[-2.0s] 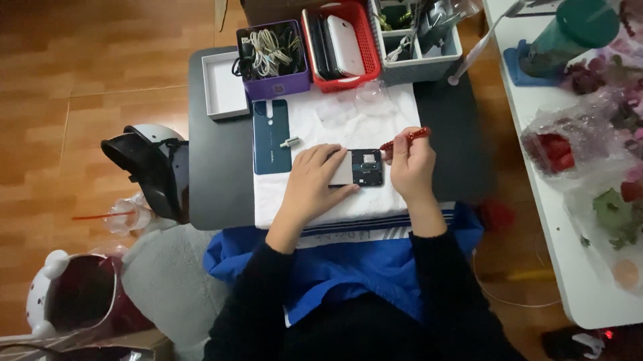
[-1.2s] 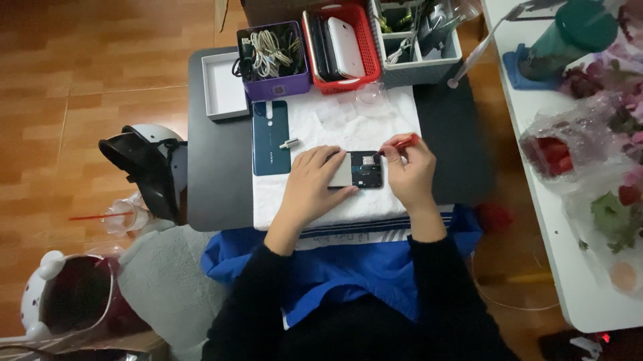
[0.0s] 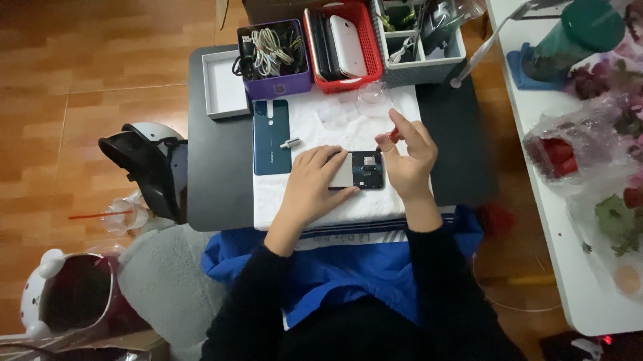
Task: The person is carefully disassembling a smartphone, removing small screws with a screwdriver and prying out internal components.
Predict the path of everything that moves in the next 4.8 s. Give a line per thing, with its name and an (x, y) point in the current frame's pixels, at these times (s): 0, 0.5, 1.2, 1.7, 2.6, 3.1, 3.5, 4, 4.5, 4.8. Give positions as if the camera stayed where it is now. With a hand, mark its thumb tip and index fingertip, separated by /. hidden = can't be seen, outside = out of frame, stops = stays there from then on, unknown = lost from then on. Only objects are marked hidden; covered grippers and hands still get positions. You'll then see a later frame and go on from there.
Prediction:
red screwdriver: (392, 138) (390, 139) (394, 137) (394, 139) (395, 137) (398, 134) (398, 134) (401, 133) (410, 134) (408, 134)
right hand: (382, 135)/(395, 112) (393, 132)/(400, 113) (383, 135)/(399, 114) (396, 133)/(408, 113) (396, 135)/(409, 110) (392, 132)/(415, 106) (391, 133)/(411, 110) (399, 132)/(416, 107) (412, 130)/(433, 107) (409, 130)/(429, 107)

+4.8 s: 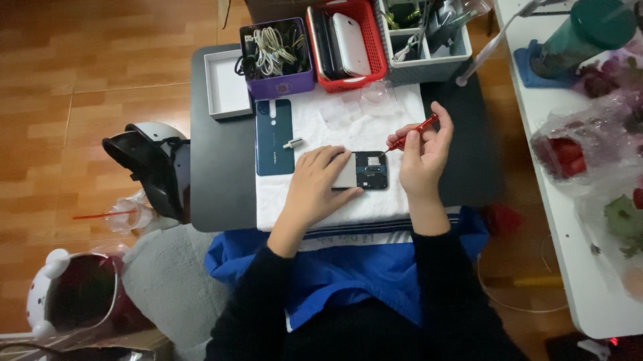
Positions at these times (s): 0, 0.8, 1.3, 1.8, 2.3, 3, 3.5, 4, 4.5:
red screwdriver: (413, 133) (377, 150) (376, 150) (375, 148) (375, 148) (375, 147) (386, 143) (387, 145) (403, 141)
left hand: (358, 192)/(350, 154) (357, 192)/(350, 154) (357, 192)/(350, 155) (357, 192)/(350, 155) (356, 193)/(349, 155) (357, 191)/(348, 153) (356, 191)/(348, 154) (359, 192)/(349, 154) (365, 144)/(367, 145)
right hand: (414, 130)/(435, 105) (380, 158)/(383, 159) (381, 157)/(382, 157) (382, 158)/(385, 158) (380, 157)/(383, 159) (381, 156)/(384, 157) (381, 147)/(383, 146) (378, 154)/(379, 145) (391, 143)/(394, 137)

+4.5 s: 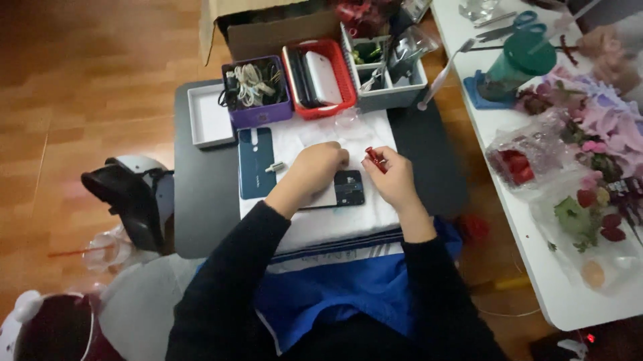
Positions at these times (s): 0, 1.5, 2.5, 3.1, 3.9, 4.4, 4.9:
red screwdriver: (376, 159) (376, 160) (376, 153) (381, 119) (367, 123) (368, 124) (376, 119)
left hand: (342, 165)/(344, 165) (311, 141)/(307, 142) (312, 141)/(310, 141) (310, 141)/(310, 140) (310, 144)/(309, 142) (310, 144)/(309, 142) (316, 143)/(313, 136)
right hand: (365, 162)/(368, 157) (364, 163)/(366, 159) (361, 155)/(366, 151) (369, 111)/(369, 109) (359, 121)/(359, 117) (362, 122)/(359, 117) (369, 115)/(369, 113)

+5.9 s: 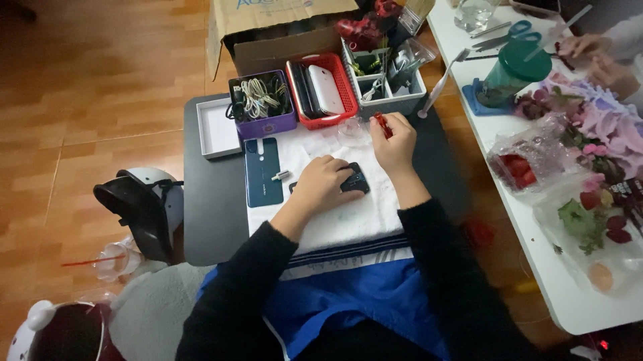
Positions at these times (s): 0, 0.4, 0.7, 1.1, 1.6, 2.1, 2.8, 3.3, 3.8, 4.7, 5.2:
red screwdriver: (384, 124) (383, 124) (384, 125) (385, 125) (390, 128) (390, 128) (388, 129) (387, 128) (387, 131) (362, 140) (359, 141)
left hand: (359, 195)/(350, 172) (354, 202)/(355, 173) (353, 194)/(356, 170) (353, 190)/(357, 171) (353, 191)/(352, 179) (352, 187)/(348, 182) (354, 188)/(352, 181) (355, 187)/(349, 184) (355, 189)/(346, 184) (349, 193)/(339, 180) (350, 193)/(339, 179)
right hand: (375, 120)/(373, 126) (374, 120)/(372, 127) (373, 119)/(374, 128) (374, 119)/(375, 131) (389, 114)/(375, 123) (391, 113)/(376, 125) (387, 113)/(374, 131) (386, 113)/(373, 131) (387, 115)/(374, 131) (364, 127)/(358, 144) (353, 135)/(357, 144)

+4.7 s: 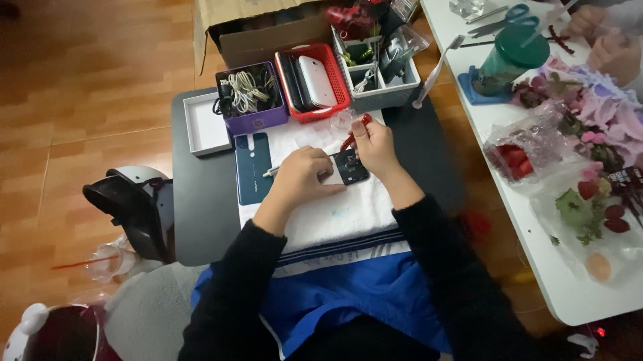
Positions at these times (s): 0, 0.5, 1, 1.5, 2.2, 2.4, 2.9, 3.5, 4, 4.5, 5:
red screwdriver: (355, 133) (351, 135) (342, 132) (341, 136) (340, 141) (338, 137) (335, 137) (338, 139) (340, 137) (340, 134) (335, 137)
right hand: (356, 120)/(351, 137) (345, 128)/(349, 138) (327, 140)/(333, 144) (328, 138)/(331, 118) (339, 127)/(334, 112) (326, 136)/(328, 116) (321, 139)/(323, 122) (325, 139)/(331, 123) (326, 139)/(333, 120) (328, 135)/(333, 118) (325, 143)/(328, 123)

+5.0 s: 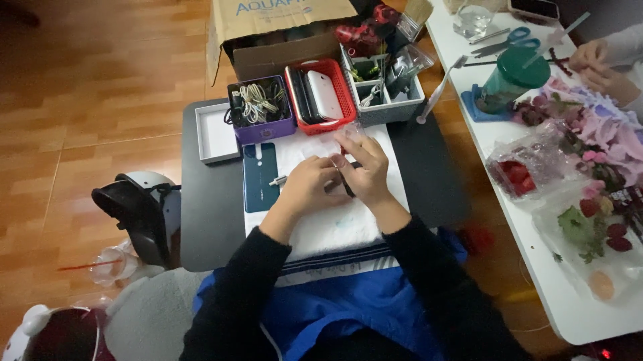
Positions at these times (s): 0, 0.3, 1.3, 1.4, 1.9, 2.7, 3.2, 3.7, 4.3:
red screwdriver: (343, 149) (344, 144) (343, 147) (344, 147) (346, 148) (346, 148) (349, 147) (353, 147) (362, 143)
left hand: (349, 199)/(340, 183) (349, 199)/(340, 183) (347, 197)/(339, 183) (349, 197)/(339, 183) (349, 198)/(339, 183) (348, 196)/(340, 182) (350, 198)/(340, 182) (329, 176)/(323, 172) (337, 178)/(339, 171)
right hand: (332, 155)/(336, 135) (341, 147)/(338, 129) (332, 151)/(337, 131) (333, 150)/(337, 133) (335, 149)/(339, 131) (345, 145)/(342, 126) (348, 141)/(349, 120) (348, 141)/(356, 117) (366, 137)/(373, 114)

